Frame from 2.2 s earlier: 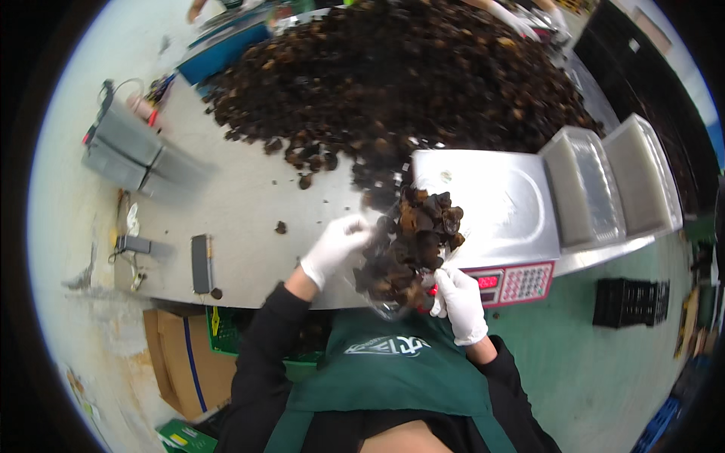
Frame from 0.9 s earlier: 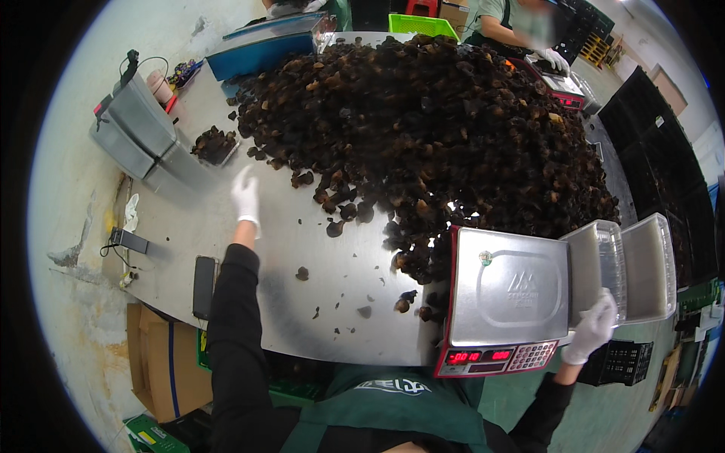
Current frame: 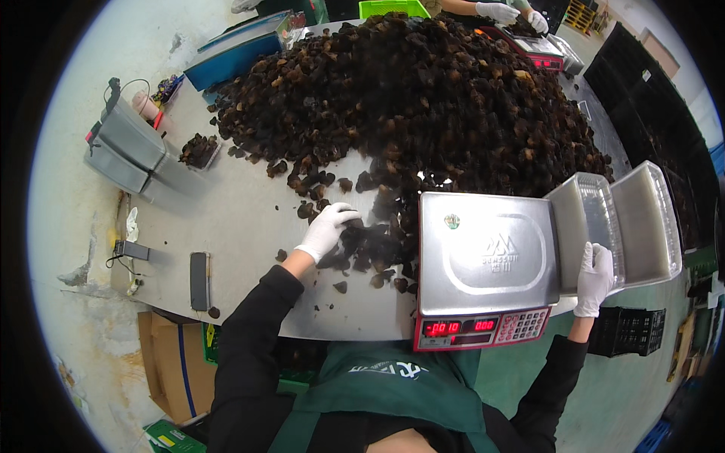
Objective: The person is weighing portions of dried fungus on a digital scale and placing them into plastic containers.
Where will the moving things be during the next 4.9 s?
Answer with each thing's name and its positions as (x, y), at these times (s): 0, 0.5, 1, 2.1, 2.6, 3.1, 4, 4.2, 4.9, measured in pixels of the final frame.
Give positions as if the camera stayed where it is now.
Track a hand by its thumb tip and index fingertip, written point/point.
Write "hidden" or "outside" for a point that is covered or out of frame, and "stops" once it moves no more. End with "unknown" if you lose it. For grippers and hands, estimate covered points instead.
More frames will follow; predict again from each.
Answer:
clear plastic tray: (598, 226) (600, 227) (502, 261) (492, 248) (494, 261) (501, 276) (504, 262) (495, 257) (451, 248)
dark dried fungus piece: hidden hidden hidden (384, 167) (259, 310) hidden hidden hidden hidden
left hand: (341, 225)/(359, 213) (311, 232)/(318, 218) (264, 303)/(266, 294) (392, 172)/(381, 164) (262, 317)/(259, 306) (348, 290)/(350, 261) (354, 294)/(358, 283) (389, 276)/(393, 262) (349, 214)/(361, 199)
right hand: (588, 246)/(593, 249) (592, 245)/(597, 258) (516, 290)/(517, 288) (533, 304)/(534, 300) (508, 309)/(509, 304) (469, 323)/(471, 317) (540, 300)/(560, 292) (525, 299)/(539, 289) (512, 290)/(523, 281)

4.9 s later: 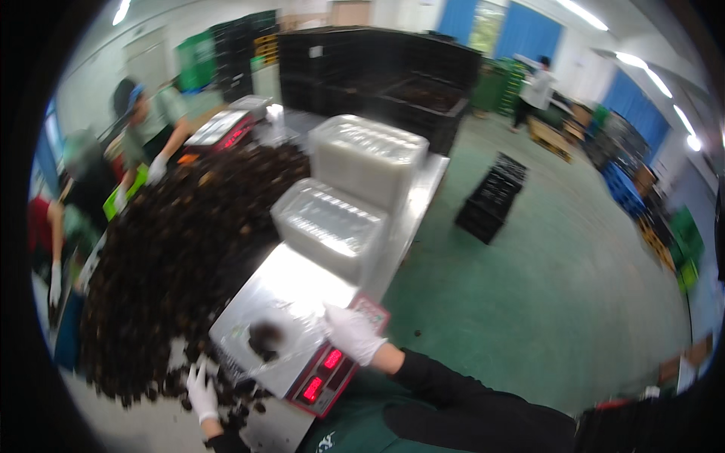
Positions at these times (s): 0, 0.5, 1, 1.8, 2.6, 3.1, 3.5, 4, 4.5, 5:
small handful of dried fungus: hidden hidden hidden (251, 421) (294, 316) (284, 332) (284, 332) (284, 332) hidden hidden
left hand: (210, 380)/(205, 365) (193, 402)/(183, 393) (241, 429)/(236, 422) (235, 427)/(232, 415) (246, 357)/(241, 345) (233, 434)/(216, 423) (250, 448)/(236, 441) (249, 416)/(243, 410) (250, 364)/(241, 350) (226, 433)/(221, 434)
right hand: (323, 320)/(327, 304) (301, 382)/(300, 373) (258, 430)/(272, 438) (260, 426)/(263, 416) (294, 332)/(289, 309) (285, 356)/(273, 337) (278, 414)/(264, 394) (271, 413)/(272, 406) (277, 343)/(267, 316) (271, 374)/(260, 356)

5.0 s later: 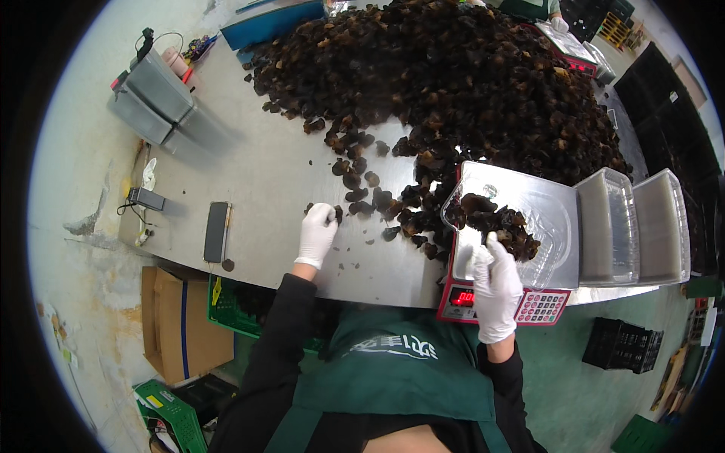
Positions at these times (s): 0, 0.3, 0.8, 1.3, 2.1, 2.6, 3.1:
left hand: (335, 221)/(332, 217) (424, 272)/(429, 267) (353, 217)/(349, 211) (327, 209)/(329, 192) (367, 156)/(368, 143) (349, 234)/(354, 217) (372, 226)/(374, 212)
right hand: (479, 256)/(494, 236) (426, 274)/(449, 234) (545, 237)/(573, 227) (553, 245)/(564, 231) (447, 269)/(456, 244) (369, 242)/(374, 225) (477, 259)/(496, 233)

